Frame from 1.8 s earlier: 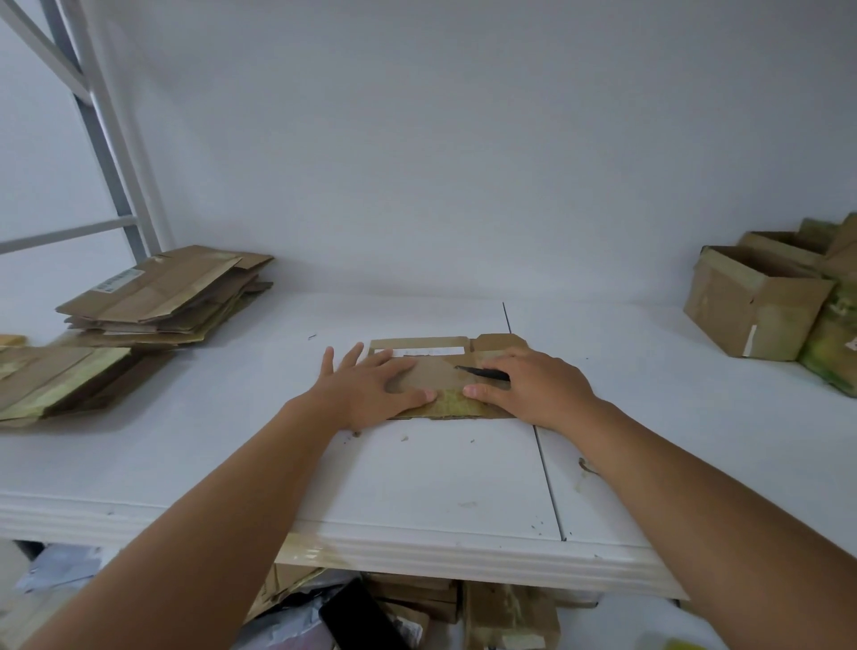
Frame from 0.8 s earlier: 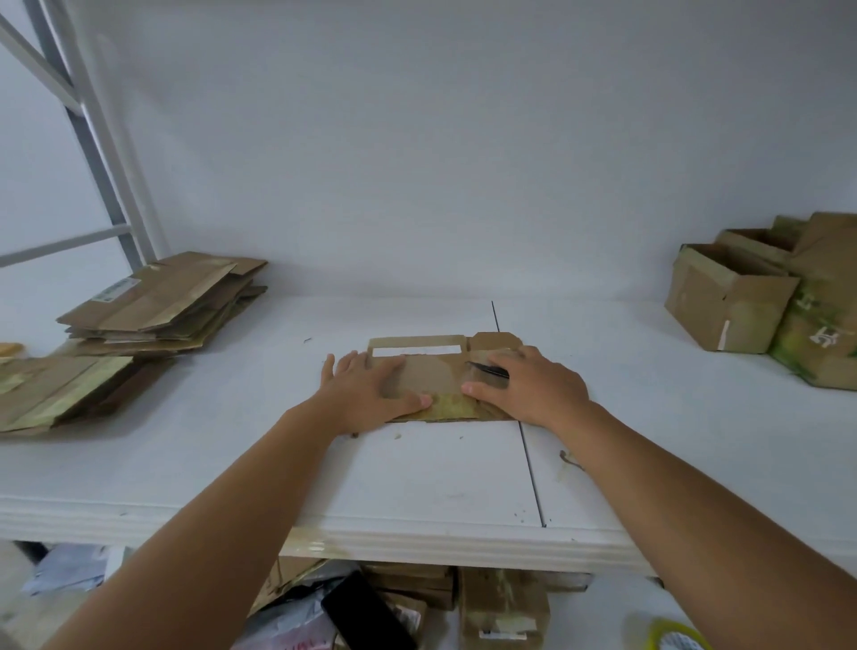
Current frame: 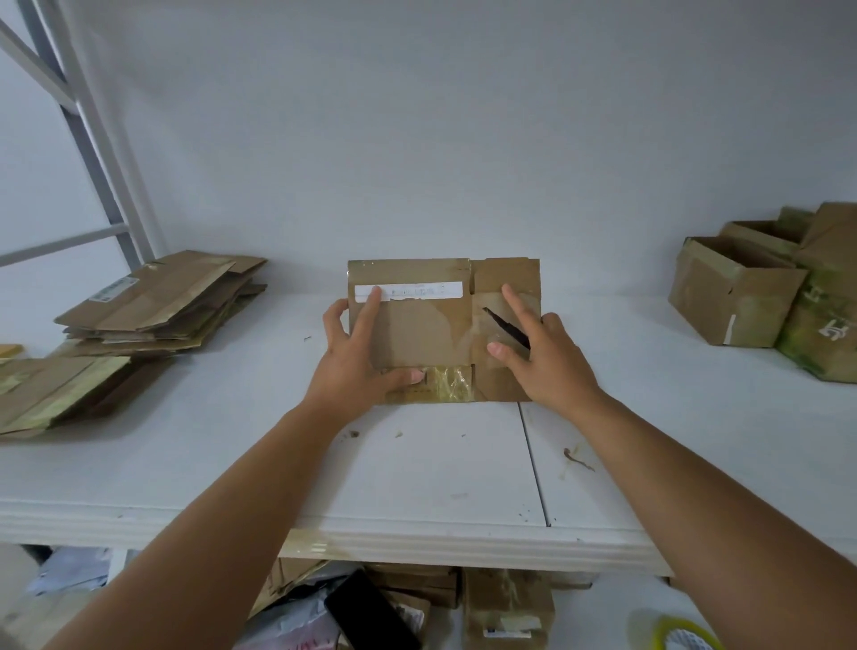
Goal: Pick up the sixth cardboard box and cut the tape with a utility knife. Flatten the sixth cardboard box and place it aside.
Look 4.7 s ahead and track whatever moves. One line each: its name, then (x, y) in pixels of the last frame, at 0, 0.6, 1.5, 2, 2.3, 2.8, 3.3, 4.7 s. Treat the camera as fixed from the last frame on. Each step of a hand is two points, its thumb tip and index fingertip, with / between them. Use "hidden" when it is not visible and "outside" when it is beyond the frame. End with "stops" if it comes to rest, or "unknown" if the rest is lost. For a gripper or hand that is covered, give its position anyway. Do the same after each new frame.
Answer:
flattened cardboard box with white label: (443, 330) (437, 317) (127, 324) outside outside outside outside (23, 400)
black utility knife: (510, 330) (504, 325) (252, 326) (105, 372) (82, 389) (109, 373) (152, 361) (670, 257)
left hand: (420, 376)/(374, 289) (409, 358)/(365, 275) (125, 385)/outside outside outside outside (27, 396)/(59, 386) (585, 257)/(528, 175)
right hand: (491, 341)/(508, 285) (491, 329)/(503, 277) (221, 334)/(251, 267) (48, 382)/(116, 322) (19, 417)/(86, 353) (80, 378)/(125, 351) (117, 366)/(157, 343) (668, 252)/(656, 202)

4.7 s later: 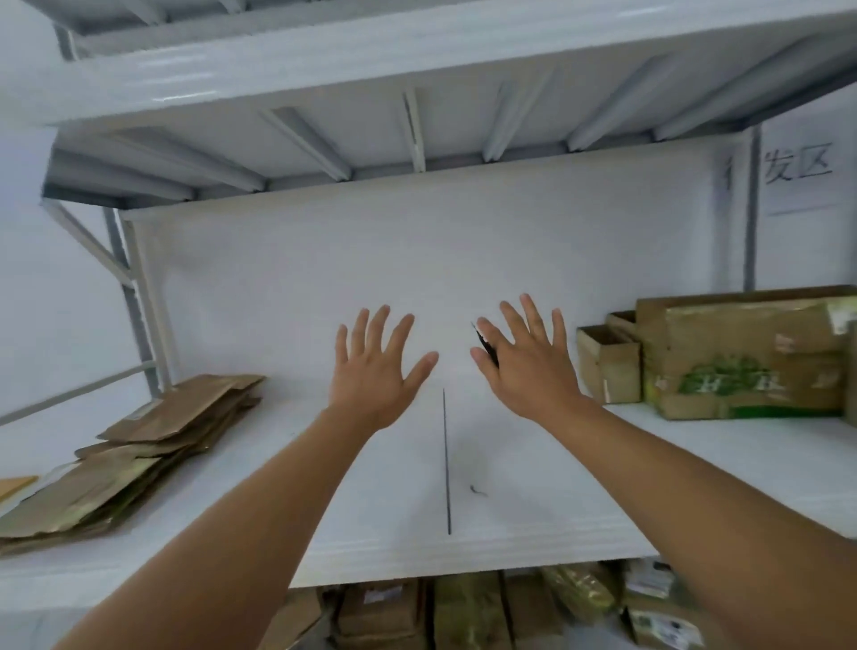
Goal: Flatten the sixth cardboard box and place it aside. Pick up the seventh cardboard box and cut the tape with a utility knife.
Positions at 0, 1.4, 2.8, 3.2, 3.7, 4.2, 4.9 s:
black utility knife: (489, 348) outside (532, 387) (445, 396) (483, 403) (476, 381) (476, 392)
small taped cardboard box with black print: hidden outside (512, 404) (421, 403) (438, 394) (411, 372) (419, 395)
left hand: (431, 354)/(407, 313) (803, 380)/(766, 343) (499, 408)/(463, 361) (407, 420)/(368, 369) (420, 410)/(391, 384) (402, 418)/(366, 367) (403, 433)/(374, 367)
right hand: (478, 347)/(482, 319) outside (517, 383)/(524, 380) (432, 394)/(434, 388) (468, 398)/(465, 368) (461, 374)/(459, 371) (461, 384)/(472, 361)

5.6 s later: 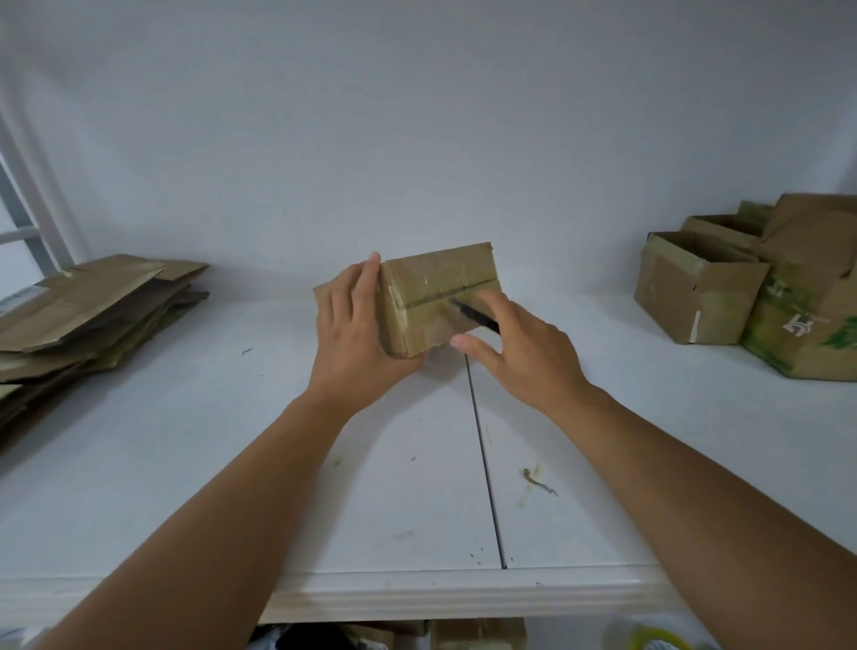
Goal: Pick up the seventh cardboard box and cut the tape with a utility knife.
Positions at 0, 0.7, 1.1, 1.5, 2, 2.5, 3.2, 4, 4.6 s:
black utility knife: (479, 318) (449, 324) (454, 317) (460, 319) (476, 302) (478, 319) (459, 329) stops
small taped cardboard box with black print: (422, 300) (433, 310) (426, 311) (427, 315) (389, 315) (384, 320) stops
left hand: (430, 349)/(369, 258) (444, 354)/(393, 259) (439, 355)/(393, 257) (436, 361)/(396, 261) (435, 354)/(411, 263) (433, 363)/(426, 296) (406, 348)/(414, 305) (415, 349)/(420, 299) (415, 350)/(420, 299)
right hand: (460, 333)/(478, 300) (456, 325)/(465, 323) (469, 312)/(469, 317) (467, 313)/(471, 322) (480, 311)/(481, 318) (485, 330)/(489, 341) (466, 338)/(465, 338) (468, 334)/(467, 335) (467, 336)/(471, 342)

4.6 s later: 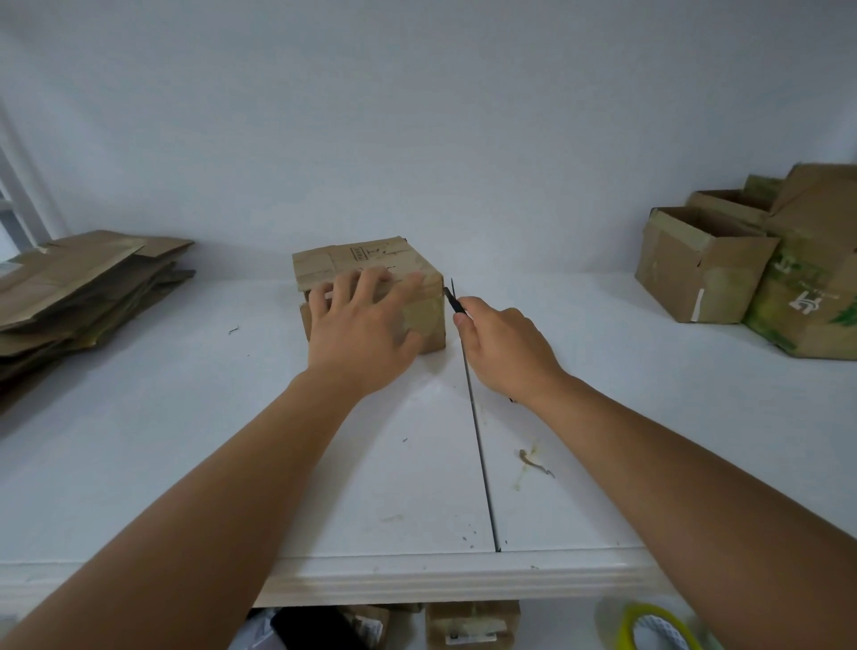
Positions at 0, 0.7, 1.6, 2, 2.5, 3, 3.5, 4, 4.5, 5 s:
black utility knife: (457, 306) (454, 310) (451, 330) (451, 321) (450, 342) (467, 324) (454, 325) (418, 341) (472, 303) (474, 300)
small taped cardboard box with black print: (371, 295) (373, 294) (370, 296) (371, 298) (370, 298) (344, 303) (407, 304) (415, 308) (398, 303) (373, 299)
left hand: (408, 329)/(413, 275) (410, 330)/(415, 274) (412, 336)/(415, 273) (414, 333)/(415, 272) (410, 335)/(415, 273) (414, 304)/(374, 288) (380, 305)/(397, 283) (388, 290)/(398, 292) (318, 311)/(360, 278) (394, 319)/(399, 276)
right hand: (462, 314)/(467, 320) (460, 317)/(456, 305) (464, 339)/(459, 334) (451, 325)/(470, 339) (473, 358)/(470, 366) (470, 329)/(481, 347) (468, 316)/(452, 326) (430, 335)/(442, 338) (475, 301)/(477, 311) (490, 299)/(500, 320)

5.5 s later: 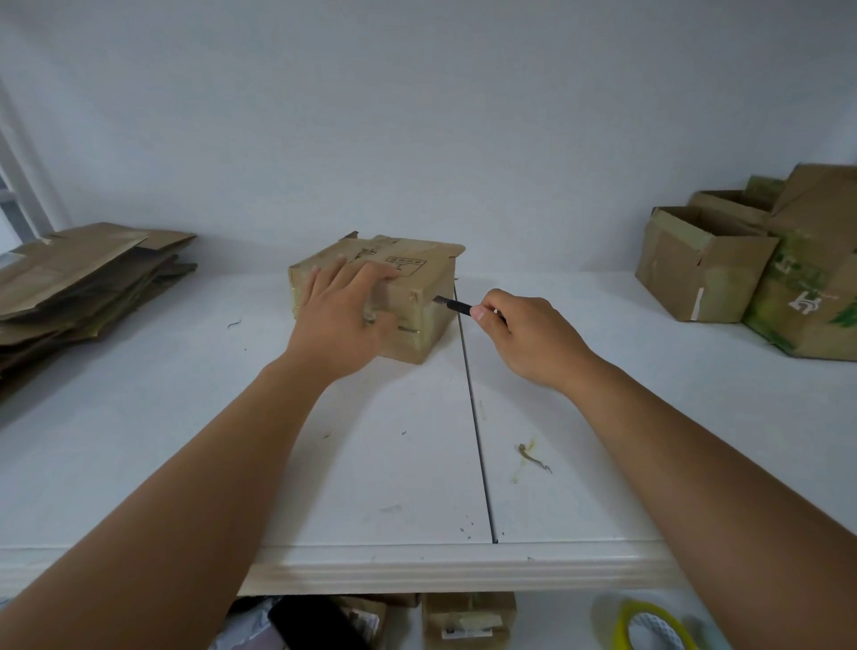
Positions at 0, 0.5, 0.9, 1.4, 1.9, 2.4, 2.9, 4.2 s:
black utility knife: (461, 308) (453, 308) (453, 310) (450, 308) (445, 326) (445, 344) (466, 311) (434, 334)
small taped cardboard box with black print: (380, 295) (381, 296) (380, 296) (363, 294) (362, 293) (362, 293) (359, 293) (411, 296)
left hand: (382, 317)/(394, 278) (380, 319)/(392, 277) (382, 316)/(394, 273) (385, 312)/(395, 265) (384, 311)/(394, 265) (376, 310)/(392, 265) (376, 317)/(375, 265) (370, 284)/(390, 270)
right hand: (478, 304)/(492, 327) (470, 306)/(484, 328) (469, 310)/(479, 330) (462, 315)/(479, 330) (459, 330)/(474, 340) (462, 342)/(474, 348) (484, 312)/(503, 325) (442, 337)/(453, 340)

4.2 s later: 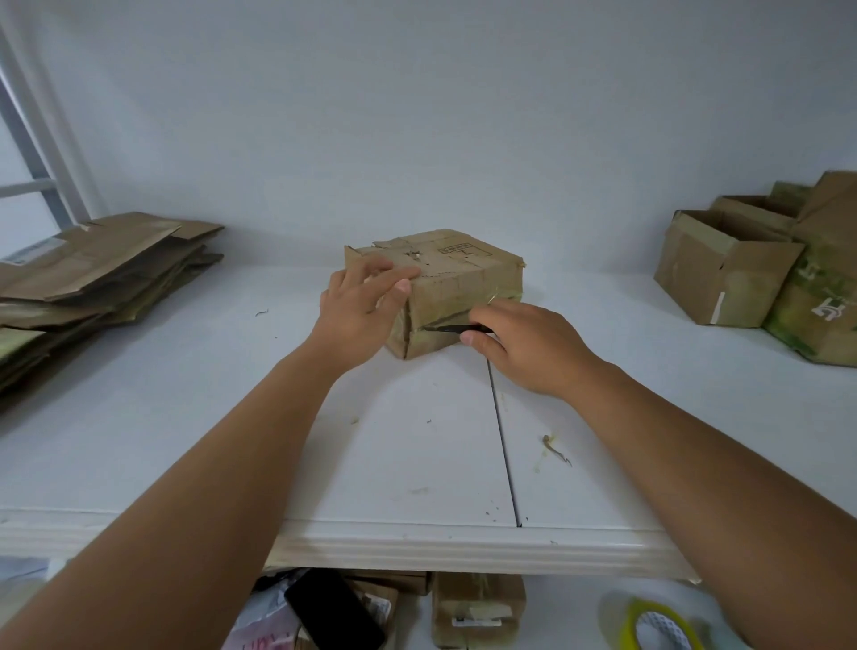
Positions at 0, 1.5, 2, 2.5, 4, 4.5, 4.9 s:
black utility knife: (458, 328) (438, 328) (442, 325) (483, 308) (502, 307) (523, 295) (516, 296)
small taped cardboard box with black print: (437, 291) (436, 291) (438, 290) (442, 291) (422, 283) (406, 284) (411, 291)
left hand: (398, 278)/(417, 265) (416, 287)/(420, 277) (413, 290)/(419, 280) (408, 288)/(417, 281) (403, 317)/(415, 260) (400, 302)/(391, 269) (406, 334)/(400, 264)
right hand: (466, 331)/(476, 335) (449, 324)/(464, 332) (453, 320)/(473, 332) (497, 306)/(500, 320) (530, 318)/(526, 324) (536, 294)/(549, 314) (519, 295)/(534, 312)

